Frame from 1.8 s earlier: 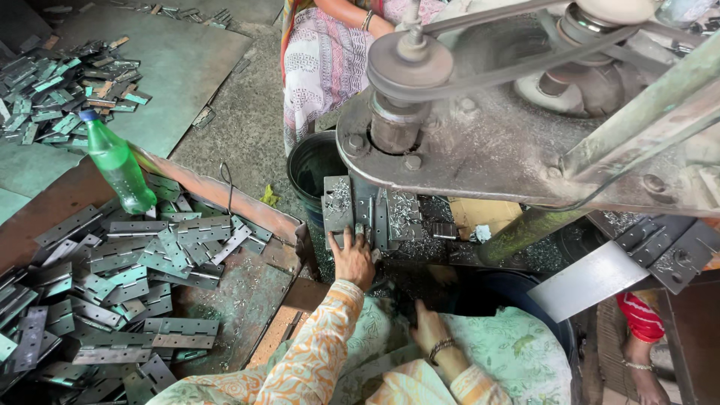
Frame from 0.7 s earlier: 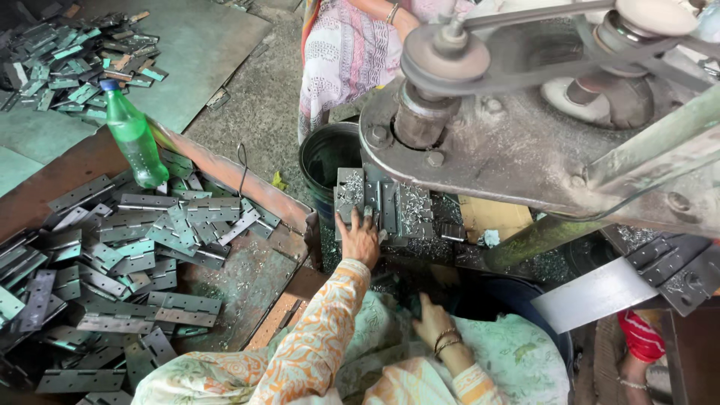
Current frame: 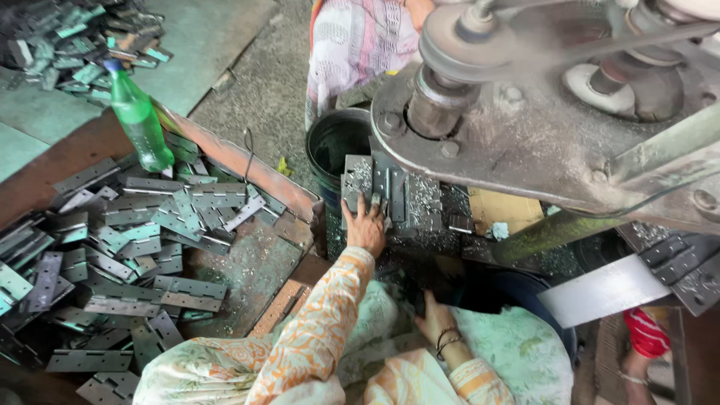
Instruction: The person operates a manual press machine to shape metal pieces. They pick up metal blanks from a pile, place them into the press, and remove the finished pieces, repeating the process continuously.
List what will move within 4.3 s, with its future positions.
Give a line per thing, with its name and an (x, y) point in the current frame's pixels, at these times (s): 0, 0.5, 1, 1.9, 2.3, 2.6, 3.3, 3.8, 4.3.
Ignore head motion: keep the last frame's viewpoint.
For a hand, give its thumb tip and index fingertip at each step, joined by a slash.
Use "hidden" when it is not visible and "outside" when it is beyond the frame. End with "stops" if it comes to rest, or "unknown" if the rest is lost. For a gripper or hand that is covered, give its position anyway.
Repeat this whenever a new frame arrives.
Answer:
steel butt hinge: (389, 189) (389, 181) (383, 174) (371, 154) stops
steel butt hinge: (189, 294) (189, 294) (189, 294) (189, 294) (189, 294) (192, 252) (201, 240) (230, 267) (406, 227)
press lever with taped grip: (416, 299) (406, 303) (413, 301) (423, 290) (442, 282) (442, 282) (442, 282) (442, 282) (421, 288)
left hand: (380, 223)/(381, 209) (381, 208)/(382, 193) (379, 190)/(377, 179) (234, 239)/(231, 227) (161, 277)/(168, 266) (190, 280)/(202, 263) (195, 277)/(208, 260) (203, 269)/(213, 247) (364, 231)/(360, 206)
right hand: (416, 318)/(427, 288) (406, 323)/(417, 297) (414, 316)/(423, 290) (382, 308)/(372, 273) outside/(277, 399) outside outside/(242, 375) (373, 325)/(365, 302) (427, 306)/(438, 276)

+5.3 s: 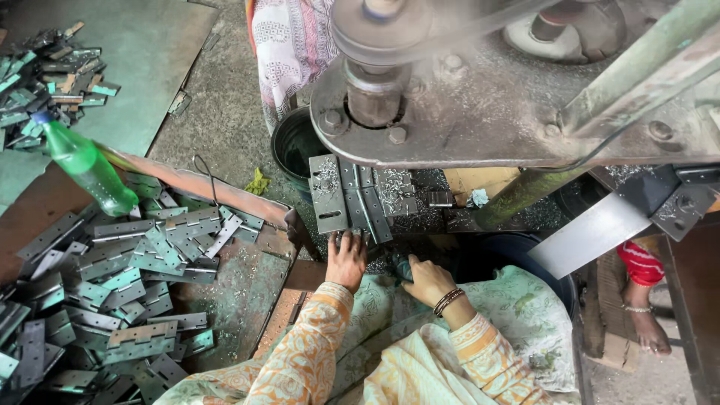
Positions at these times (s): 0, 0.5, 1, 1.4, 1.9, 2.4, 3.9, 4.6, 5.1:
steel butt hinge: (367, 215) (363, 209) (359, 197) (357, 192) (357, 194) (357, 191) (358, 182) (369, 220) (399, 234)
press lever with taped grip: (404, 270) (403, 270) (405, 285) (407, 286) (410, 284) (403, 289) (404, 296) (413, 288) (418, 288)
left hand: (360, 256)/(362, 236) (364, 246)/(361, 233) (361, 242)/(355, 225) (358, 229)/(353, 217) (359, 230)/(354, 220) (359, 227)/(355, 215) (353, 195)/(350, 188) (359, 259)/(359, 242) (370, 234)/(371, 224)
right hand: (405, 284)/(414, 264) (406, 288)/(415, 261) (409, 302)/(415, 274) (413, 305)/(418, 277) (412, 301)/(416, 278) (408, 310)/(415, 276) (408, 310)/(415, 282) (417, 304)/(423, 280) (411, 240)/(413, 228)

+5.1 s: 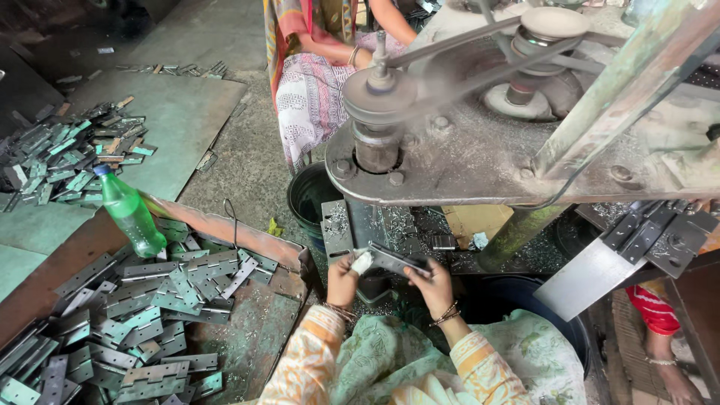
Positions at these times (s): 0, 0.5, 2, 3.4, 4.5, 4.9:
steel butt hinge: (395, 261) (365, 240) (368, 224) (361, 204) stops
steel butt hinge: (153, 380) (153, 380) (153, 380) hidden hidden (196, 325)
press lever with taped grip: (414, 314) hidden (409, 316) (417, 317) (420, 299) (418, 307)
left hand: (368, 260)/(369, 252) (362, 294)/(361, 262) (360, 257)/(359, 244) (343, 246)/(346, 226) (168, 349)/(165, 333) (202, 339)/(209, 314)
right hand: (406, 268)/(409, 258) (379, 280)/(368, 259) (415, 336)/(420, 310) (417, 333)/(422, 301) (426, 316)/(430, 286) (427, 322)/(429, 293)

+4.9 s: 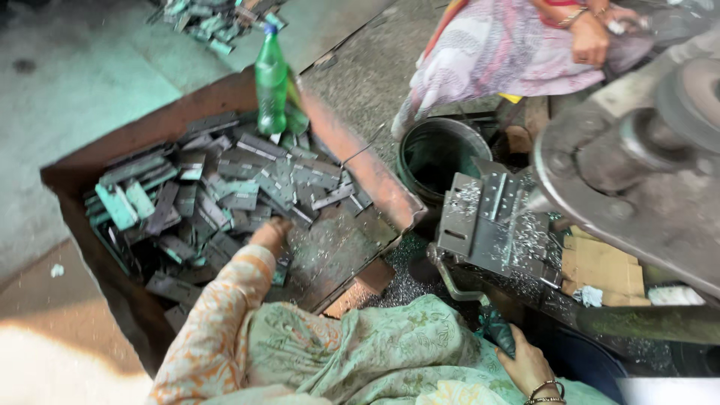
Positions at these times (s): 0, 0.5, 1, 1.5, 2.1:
steel butt hinge: (281, 231) (539, 273) (526, 259) (529, 243) (531, 238)
press lever with taped grip: (498, 332) (492, 333) (494, 333) (485, 334) (481, 337)
left hand: (277, 243)/(291, 224) (463, 282)/(477, 273) (475, 283)/(482, 265) (477, 272)/(485, 256) (473, 262)/(468, 251)
right hand: (497, 350)/(512, 323) (491, 355)/(506, 324) (491, 353)/(508, 322) (483, 355)/(499, 335) (481, 355)/(498, 331)

